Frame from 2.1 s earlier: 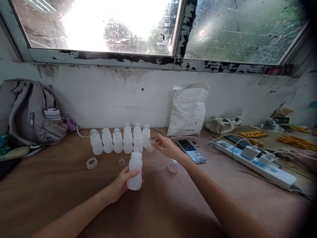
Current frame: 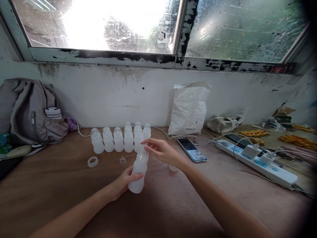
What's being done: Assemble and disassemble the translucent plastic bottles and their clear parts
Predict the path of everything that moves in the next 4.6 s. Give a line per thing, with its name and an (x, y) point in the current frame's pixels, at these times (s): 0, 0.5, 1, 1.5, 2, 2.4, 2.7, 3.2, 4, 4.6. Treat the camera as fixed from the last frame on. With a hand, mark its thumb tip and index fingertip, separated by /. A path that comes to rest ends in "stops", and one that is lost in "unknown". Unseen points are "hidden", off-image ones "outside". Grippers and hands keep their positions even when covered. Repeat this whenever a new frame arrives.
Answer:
translucent baby bottle: (138, 175) (136, 168) (134, 170) (133, 170) (133, 178) (136, 194) (136, 196) (130, 172) (116, 127) (118, 128)
clear bottle cap: (143, 153) (147, 152) (151, 163) (150, 170) (151, 178) (157, 195) (158, 196) (148, 165) (116, 120) (119, 122)
left hand: (143, 174)/(144, 171) (136, 163)/(137, 157) (133, 162)/(133, 161) (123, 157)/(125, 164) (122, 164)/(124, 173) (124, 176)/(127, 188) (122, 180)/(127, 191) (117, 162)/(120, 166) (117, 164)/(119, 164) (117, 167)/(120, 166)
right hand: (146, 147)/(141, 145) (151, 146)/(148, 147) (145, 145)/(144, 159) (146, 149)/(140, 161) (145, 157)/(143, 170) (148, 171)/(149, 186) (148, 173)/(150, 190) (148, 156)/(146, 162) (112, 121)/(113, 118) (115, 127)/(115, 122)

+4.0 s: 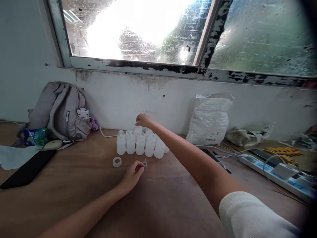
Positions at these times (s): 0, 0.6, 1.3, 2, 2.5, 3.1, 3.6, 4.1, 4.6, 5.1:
translucent screw ring: (117, 162) (117, 162) (117, 162) (120, 161) (163, 169) (164, 172) stops
clear silicone nipple: (145, 163) (145, 163) (145, 163) (146, 163) (171, 171) (166, 174) (165, 173) (166, 173) (163, 170) (162, 173)
left hand: (143, 167)/(145, 167) (144, 170)/(146, 169) (144, 172)/(147, 171) (124, 163)/(124, 157) (167, 175)/(165, 161) (168, 178)/(168, 168) (167, 178)/(168, 168) (168, 179)/(169, 169) (162, 167)/(159, 162) (169, 180)/(163, 166)
right hand: (136, 125)/(136, 122) (138, 130)/(138, 126) (138, 123)/(138, 120) (144, 166)/(145, 163) (168, 174)/(169, 170) (166, 180)/(164, 170) (172, 178)/(170, 167) (175, 182)/(169, 167) (172, 178)/(166, 165) (172, 184)/(166, 165)

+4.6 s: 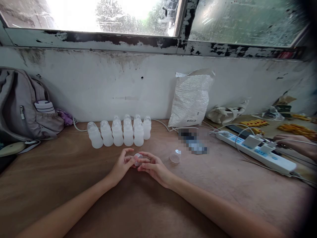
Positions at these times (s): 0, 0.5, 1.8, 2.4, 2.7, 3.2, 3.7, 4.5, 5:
translucent screw ring: (138, 159) (139, 161) (139, 163) (139, 167) (140, 166) (139, 169) (139, 169) (135, 171) (138, 165)
clear silicone nipple: (138, 159) (136, 162) (139, 163) (139, 165) (140, 165) (139, 167) (139, 165) (135, 167) (138, 161)
left hand: (136, 156)/(135, 152) (142, 169)/(139, 154) (138, 163)/(139, 158) (137, 169)/(138, 165) (138, 166)/(138, 165) (138, 167)/(138, 168) (137, 170)/(137, 168) (134, 170)/(134, 170) (131, 168)/(137, 165)
right hand: (144, 166)/(141, 154) (145, 172)/(140, 154) (142, 163)/(141, 160) (145, 169)/(141, 166) (144, 168)/(141, 165) (142, 167)/(142, 168) (144, 170)/(143, 169) (141, 173)/(137, 169) (144, 167)/(141, 166)

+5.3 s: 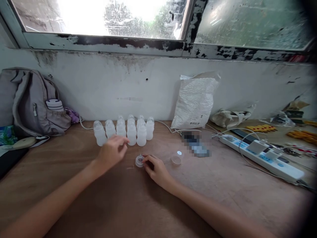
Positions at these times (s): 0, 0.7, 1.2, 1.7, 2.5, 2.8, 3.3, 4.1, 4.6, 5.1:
translucent screw ring: (140, 162) (141, 163) (141, 162) (143, 158) (151, 154) (148, 153) (146, 155) (142, 151) stops
clear silicone nipple: (140, 159) (140, 159) (141, 159) (143, 156) (153, 153) (149, 150) (148, 149) (143, 145) stops
translucent baby bottle: hidden (106, 123) (112, 92) (128, 158) (144, 163) (142, 172) (139, 175) (140, 169) stops
left hand: (124, 144)/(129, 143) (107, 122)/(108, 122) (104, 81)/(103, 82) (127, 142)/(126, 145) (152, 175)/(150, 155) (147, 181)/(152, 167) (142, 174)/(150, 170) (147, 168)/(149, 162) (148, 171)/(152, 164) (145, 168)/(151, 162)
right hand: (148, 165)/(142, 164) (150, 165)/(144, 164) (148, 164)/(143, 156) (144, 161)/(144, 154) (152, 158)/(153, 149) (149, 156)/(145, 146) (151, 155)/(144, 147) (155, 144)/(150, 152) (153, 148)/(143, 152) (151, 152)/(144, 152)

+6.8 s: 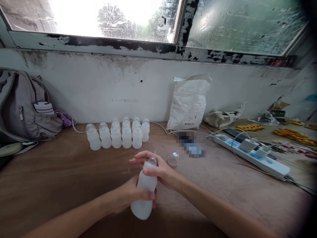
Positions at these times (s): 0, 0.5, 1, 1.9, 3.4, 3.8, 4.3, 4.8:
translucent screw ring: (151, 167) (153, 173) (151, 180) (144, 168) (152, 182) (151, 171) (149, 176) (152, 193)
clear silicone nipple: (153, 160) (155, 166) (154, 176) (146, 161) (158, 177) (157, 171) (156, 177) (159, 193)
clear bottle cap: (173, 159) (173, 159) (173, 159) (160, 146) (159, 177) (158, 171) (157, 177) (159, 191)
translucent baby bottle: (145, 193) (147, 200) (148, 193) (142, 183) (136, 193) (137, 171) (136, 176) (136, 194)
left hand: (154, 198)/(155, 189) (155, 215)/(158, 207) (154, 208)/(156, 188) (151, 189)/(147, 178) (143, 202)/(151, 190) (130, 154)/(133, 163) (129, 160)/(130, 170) (123, 177)/(127, 190)
right hand: (142, 172)/(136, 161) (141, 181)/(137, 166) (140, 179)/(147, 169) (161, 150)/(157, 144) (148, 152)/(147, 175) (154, 149)/(149, 162) (154, 152)/(148, 168) (151, 165)/(151, 186)

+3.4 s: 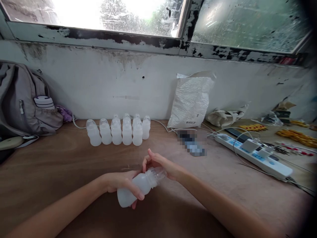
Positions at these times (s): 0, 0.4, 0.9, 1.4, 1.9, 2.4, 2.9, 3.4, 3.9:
translucent screw ring: (151, 178) (150, 168) (149, 173) (151, 189) (153, 186) (147, 153) (146, 159) (151, 138) (148, 128)
clear silicone nipple: (158, 175) (157, 169) (155, 174) (158, 190) (159, 186) (150, 147) (146, 156) (152, 134) (149, 125)
clear bottle cap: (159, 174) (158, 168) (156, 174) (159, 190) (159, 186) (150, 147) (146, 156) (152, 134) (149, 125)
translucent baby bottle: (135, 189) (136, 167) (135, 173) (135, 191) (136, 186) (138, 167) (145, 166) (149, 147) (147, 138)
left hand: (142, 198)/(150, 187) (130, 151)/(133, 159) (129, 157)/(129, 167) (122, 173)/(126, 186) (123, 171)/(127, 181) (141, 169)/(143, 164) (142, 187)/(142, 161) (143, 188)/(142, 166) (142, 190)/(142, 170)
right hand: (148, 149)/(146, 172) (154, 147)/(149, 160) (154, 150)/(148, 165) (151, 162)/(150, 183) (147, 161)/(150, 179) (158, 148)/(152, 150) (142, 173)/(144, 161) (147, 155)/(150, 148) (146, 148)/(148, 141)

